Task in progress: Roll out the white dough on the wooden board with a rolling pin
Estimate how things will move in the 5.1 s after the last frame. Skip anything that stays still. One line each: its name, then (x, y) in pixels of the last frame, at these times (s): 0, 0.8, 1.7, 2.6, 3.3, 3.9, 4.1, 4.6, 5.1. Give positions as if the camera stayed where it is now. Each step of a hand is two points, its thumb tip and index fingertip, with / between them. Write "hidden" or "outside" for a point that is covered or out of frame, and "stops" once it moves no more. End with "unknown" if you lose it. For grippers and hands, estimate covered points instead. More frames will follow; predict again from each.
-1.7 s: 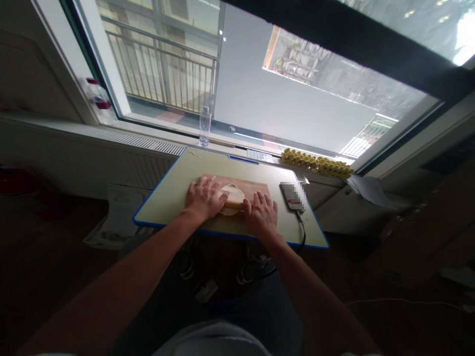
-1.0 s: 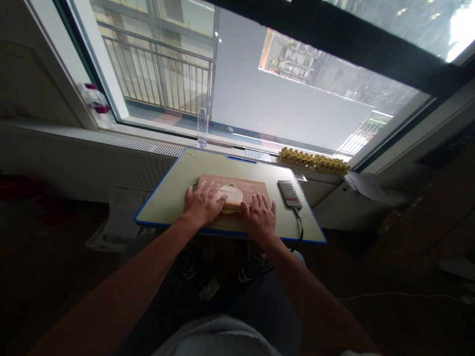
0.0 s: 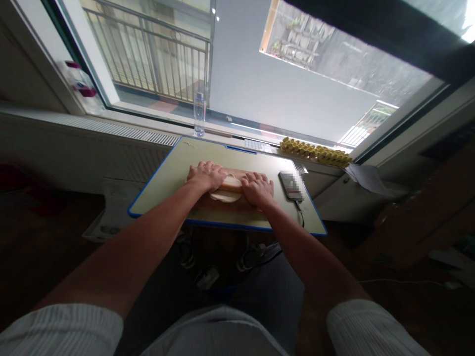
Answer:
wooden rolling pin: (231, 189) (231, 180) (232, 177) (230, 185) (230, 190) (230, 201) (229, 208) (229, 201) (230, 194)
left hand: (228, 171)/(221, 168) (224, 154)/(220, 151) (224, 147)/(218, 149) (225, 158)/(220, 158) (226, 170)/(220, 168) (222, 188)/(220, 179) (220, 199)/(215, 182) (221, 191)/(216, 181) (223, 181)/(222, 174)
right hand: (244, 179)/(245, 175) (242, 167)/(249, 164) (246, 160)/(252, 160) (244, 169)/(250, 168) (243, 180)/(251, 174) (242, 199)/(252, 188) (240, 210)/(252, 195) (240, 197)/(249, 190) (242, 187)/(246, 178)

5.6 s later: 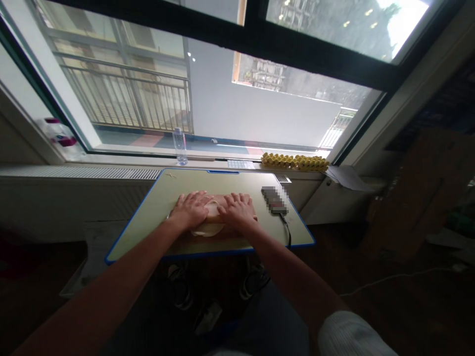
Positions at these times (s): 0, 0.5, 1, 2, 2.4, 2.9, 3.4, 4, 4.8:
wooden rolling pin: (214, 220) (214, 225) (214, 228) (214, 215) (213, 215) (214, 222) (215, 236) (215, 227) (212, 214)
white dough: (209, 220) (210, 220) (212, 218) (212, 223) (211, 223) (212, 221) (213, 217) (214, 219) (206, 232)
left hand: (206, 209)/(211, 197) (207, 208)/(205, 200) (205, 215)/(207, 204) (210, 196)/(207, 190) (210, 196)/(207, 190) (210, 208)/(206, 200) (208, 228)/(205, 213) (210, 214)/(207, 203) (213, 190)/(209, 183)
right hand: (220, 206)/(225, 196) (221, 214)/(225, 204) (221, 218)/(225, 208) (219, 200)/(227, 193) (218, 199)/(227, 193) (219, 212)/(228, 200) (219, 234)/(231, 217) (220, 216)/(228, 205) (221, 193)/(228, 186)

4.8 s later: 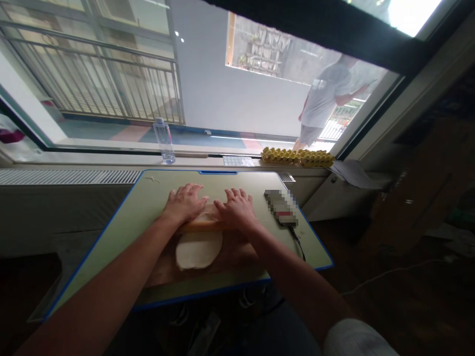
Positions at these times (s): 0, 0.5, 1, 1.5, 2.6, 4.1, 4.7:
wooden rolling pin: (206, 226) (207, 225) (208, 223) (206, 230) (210, 248) (221, 191) (212, 191)
white dough: (200, 246) (197, 250) (197, 250) (199, 247) (204, 230) (200, 226) (200, 227)
left hand: (206, 197)/(201, 186) (204, 191)/(201, 185) (204, 186)/(200, 183) (204, 200)/(202, 191) (199, 235)/(200, 217) (183, 191)/(183, 187) (202, 200)/(204, 203)
right hand: (216, 201)/(225, 190) (215, 197)/(222, 189) (216, 193)/(222, 187) (217, 206)/(225, 194) (211, 252)/(223, 224) (223, 196)/(228, 196) (219, 191)/(220, 190)

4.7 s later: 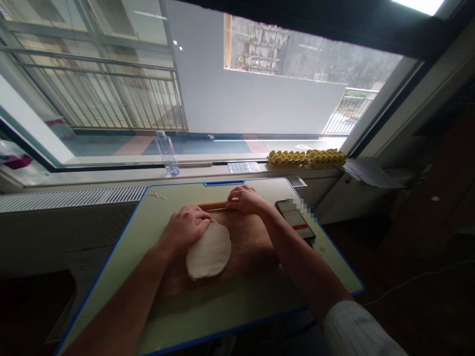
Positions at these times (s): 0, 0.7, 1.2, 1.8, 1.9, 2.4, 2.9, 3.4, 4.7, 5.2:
wooden rolling pin: (219, 206) (220, 207) (221, 207) (223, 209) (221, 209) (222, 212) (226, 200) (227, 193) (214, 248) (214, 241)
white dough: (209, 251) (208, 253) (209, 249) (212, 249) (212, 251) (213, 255) (211, 245) (216, 258) (224, 281) (224, 273)
left hand: (208, 219)/(211, 221) (212, 224)/(211, 222) (216, 219)/(213, 219) (209, 220)/(206, 218) (210, 223)/(208, 222) (212, 229)/(210, 227) (206, 218)/(203, 223) (206, 242)/(206, 238) (198, 234)/(199, 220) (194, 218)/(195, 217)
right hand: (226, 206)/(227, 203) (227, 208)/(227, 205) (228, 209)/(228, 205) (232, 209)/(233, 207) (230, 211)/(232, 208) (229, 213)/(233, 212) (229, 203)/(233, 202) (228, 197)/(232, 198) (219, 231)/(224, 224) (215, 214)/(228, 212)

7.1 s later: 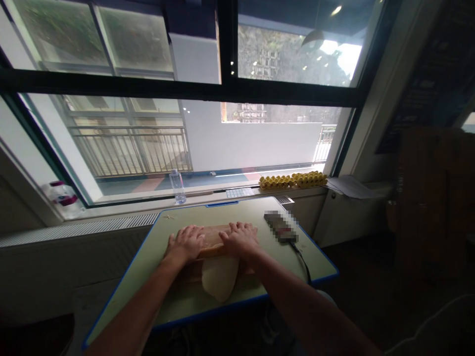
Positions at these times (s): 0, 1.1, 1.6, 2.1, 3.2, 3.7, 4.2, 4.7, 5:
wooden rolling pin: (214, 250) (215, 243) (213, 256) (214, 269) (217, 246) (228, 253) (225, 252) (224, 245) (224, 241)
left hand: (201, 235)/(202, 228) (201, 223)/(201, 225) (199, 243)/(199, 235) (199, 267)/(195, 249) (209, 253)/(207, 245) (216, 257)/(218, 256) (218, 241)/(218, 231) (219, 229)/(218, 223) (218, 223)/(218, 221)
right hand: (221, 232)/(230, 226) (224, 221)/(232, 221) (225, 239)/(231, 228) (224, 258)/(234, 239) (223, 231)/(229, 228) (243, 241)/(240, 238) (239, 239)/(240, 228) (236, 231)/(238, 222) (236, 226)/(239, 217)

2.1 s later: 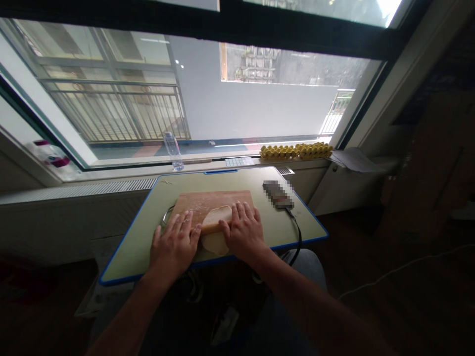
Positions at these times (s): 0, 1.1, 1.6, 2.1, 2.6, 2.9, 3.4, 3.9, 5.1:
wooden rolling pin: (212, 228) (215, 210) (225, 216) (222, 215) (221, 210) (222, 206) (222, 206) (220, 215) (220, 211)
left hand: (198, 226)/(193, 211) (207, 215)/(205, 208) (213, 218)/(215, 218) (216, 205)/(216, 197) (216, 195)/(216, 189) (216, 189)/(216, 187) (215, 186)/(214, 185) (212, 203)/(212, 197) (215, 195)/(213, 190)
right hand: (221, 219)/(232, 204) (221, 197)/(227, 194) (240, 206)/(237, 203) (236, 204)/(238, 195) (234, 197)/(236, 189) (233, 193)/(237, 185) (235, 191)/(238, 188) (233, 206)/(241, 195) (233, 198)/(235, 194)

